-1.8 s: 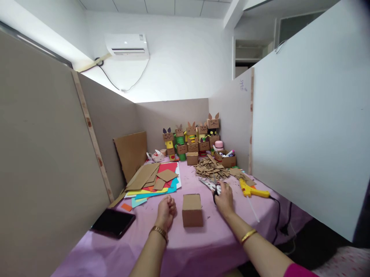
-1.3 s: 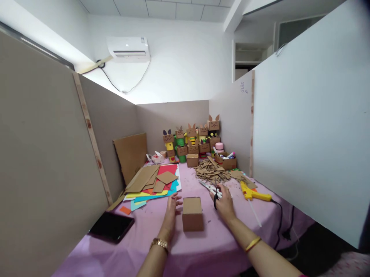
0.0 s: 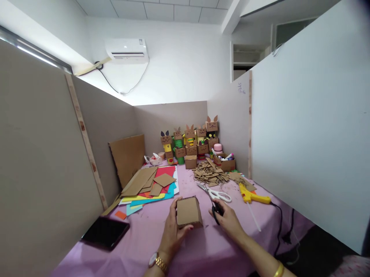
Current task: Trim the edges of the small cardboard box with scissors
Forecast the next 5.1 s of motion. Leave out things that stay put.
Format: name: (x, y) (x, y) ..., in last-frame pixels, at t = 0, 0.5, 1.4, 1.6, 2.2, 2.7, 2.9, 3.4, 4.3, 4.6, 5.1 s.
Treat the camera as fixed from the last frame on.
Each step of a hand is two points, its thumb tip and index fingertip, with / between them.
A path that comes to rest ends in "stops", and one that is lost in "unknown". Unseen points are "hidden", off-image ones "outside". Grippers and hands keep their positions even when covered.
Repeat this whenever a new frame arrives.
left hand: (191, 223)/(179, 199) (191, 218)/(181, 198) (162, 203)/(173, 206) (156, 202)/(164, 214) (163, 202)/(168, 202) (171, 211)/(166, 198) (171, 205)/(164, 197) (171, 209)/(163, 197) (170, 213)/(164, 196) (171, 211)/(163, 196) (172, 206)/(164, 196)

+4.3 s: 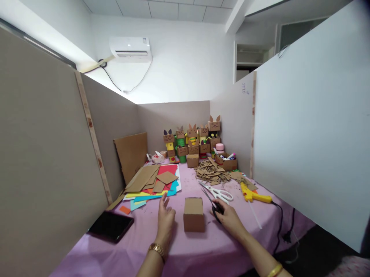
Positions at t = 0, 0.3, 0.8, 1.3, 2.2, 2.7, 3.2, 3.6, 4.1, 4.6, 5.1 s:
black-handled scissors: (214, 204) (214, 204) (214, 204) (214, 204) (214, 204) (214, 204) (214, 204) (213, 206) (208, 214) (210, 214) (215, 209)
left hand: (174, 209)/(167, 193) (174, 207)/(167, 193) (175, 203)/(167, 192) (174, 202)/(175, 203) (164, 199)/(173, 207) (178, 203)/(176, 192) (196, 216)/(181, 193) (185, 206)/(185, 195) (180, 204)/(194, 206) (194, 216)/(184, 196) (181, 207)/(191, 205)
right hand: (212, 211)/(211, 203) (212, 211)/(211, 202) (212, 211)/(211, 202) (212, 211)/(211, 203) (213, 211)/(211, 202) (212, 211)/(211, 202) (212, 211)/(211, 202) (208, 207)/(209, 199) (200, 215)/(198, 204) (200, 215)/(202, 201) (204, 210)/(208, 203)

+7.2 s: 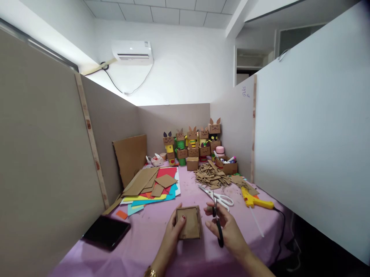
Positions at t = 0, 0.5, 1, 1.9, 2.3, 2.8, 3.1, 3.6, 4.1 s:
small cardboard box: (188, 222) (195, 245) (192, 223) (187, 222) (186, 225) stops
black-handled scissors: (217, 217) (209, 225) (214, 219) (213, 209) (216, 243) (211, 244) (210, 244) (211, 244) (208, 240)
left hand: (183, 215)/(182, 204) (188, 216)/(200, 221) (192, 225)/(184, 212) (186, 223)/(183, 215) (184, 228)/(183, 218) (187, 230)/(188, 220) stops
right hand: (205, 222)/(207, 205) (207, 244)/(197, 216) (204, 223)/(207, 209) (208, 219)/(210, 208) (220, 273)/(208, 236) (213, 267)/(206, 238) (213, 266)/(206, 240) (211, 262)/(208, 244) (210, 260)/(206, 240)

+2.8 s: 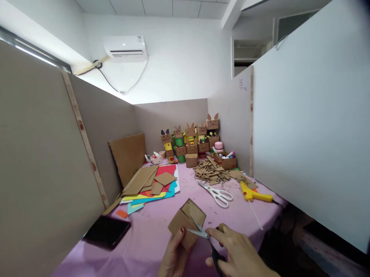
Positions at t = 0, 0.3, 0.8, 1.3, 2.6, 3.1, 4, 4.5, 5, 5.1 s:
black-handled scissors: (209, 239) (209, 239) (210, 240) (207, 236) (206, 234) (203, 231) stops
right hand: (212, 262)/(204, 234) (211, 261)/(204, 235) (210, 257)/(207, 240) (208, 256)/(205, 236) (205, 251)/(204, 237) (205, 253)/(203, 231) (204, 247)/(204, 233) (203, 246)/(204, 233) stops

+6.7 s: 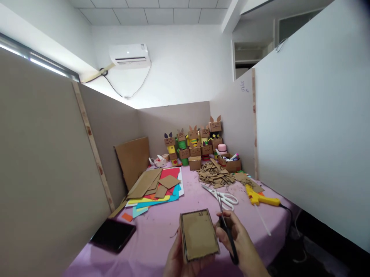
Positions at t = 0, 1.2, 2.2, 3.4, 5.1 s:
small cardboard box: (199, 236) (216, 231) (212, 231) (209, 230) (206, 242)
black-handled scissors: (224, 223) (230, 219) (234, 226) (232, 251) (254, 232)
left hand: (179, 228)/(201, 226) (211, 251)/(201, 221) (201, 242)/(195, 228) (190, 228)/(192, 224) unknown
right hand: (215, 228)/(218, 217) (228, 220)/(217, 217) (227, 227)/(226, 217) (214, 252)/(227, 225) (240, 235)/(236, 218)

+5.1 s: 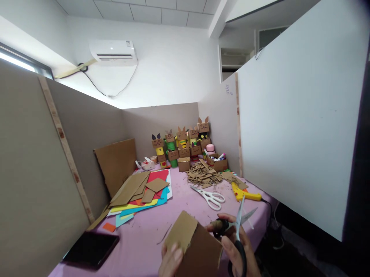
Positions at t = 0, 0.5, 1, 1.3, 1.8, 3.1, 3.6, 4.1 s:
small cardboard box: (192, 246) (198, 249) (184, 247) (182, 234) (177, 230) (181, 231) stops
black-handled scissors: (237, 231) (233, 225) (219, 234) (209, 236) (206, 235) (196, 258) stops
right hand: (224, 236)/(221, 218) (224, 244)/(216, 223) (211, 251)/(205, 234) (202, 260)/(200, 226) (199, 248)/(201, 233) (209, 276)/(196, 252) outside/(196, 253) outside/(198, 257)

